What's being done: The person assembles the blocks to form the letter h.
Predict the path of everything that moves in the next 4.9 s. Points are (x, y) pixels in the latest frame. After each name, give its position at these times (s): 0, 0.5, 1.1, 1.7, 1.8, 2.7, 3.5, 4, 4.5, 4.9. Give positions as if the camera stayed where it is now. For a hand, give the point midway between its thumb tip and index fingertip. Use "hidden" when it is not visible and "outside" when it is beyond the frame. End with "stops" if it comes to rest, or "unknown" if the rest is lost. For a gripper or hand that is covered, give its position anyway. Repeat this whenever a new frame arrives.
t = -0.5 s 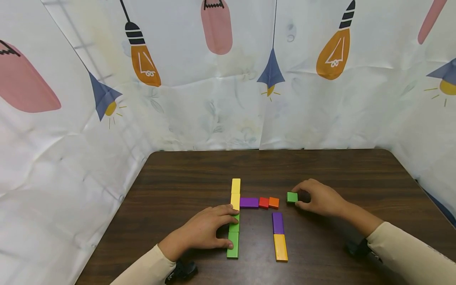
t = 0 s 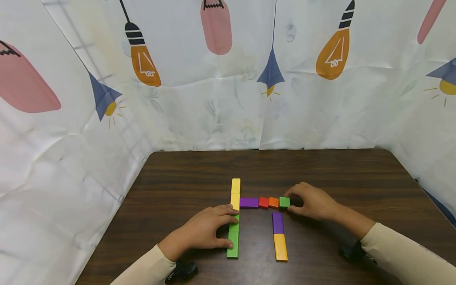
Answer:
small green cube: (284, 202) (281, 205) (279, 208) (278, 211) stops
right hand: (282, 206) (278, 209) (277, 212) (277, 215) (276, 216) (276, 216) (270, 240) (270, 247) (270, 245) (261, 216)

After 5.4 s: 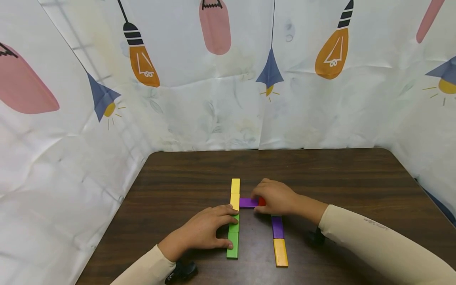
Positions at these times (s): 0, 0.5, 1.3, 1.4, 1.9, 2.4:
right hand: (247, 208) (246, 206) (251, 202) (253, 202) (262, 212) (272, 254)

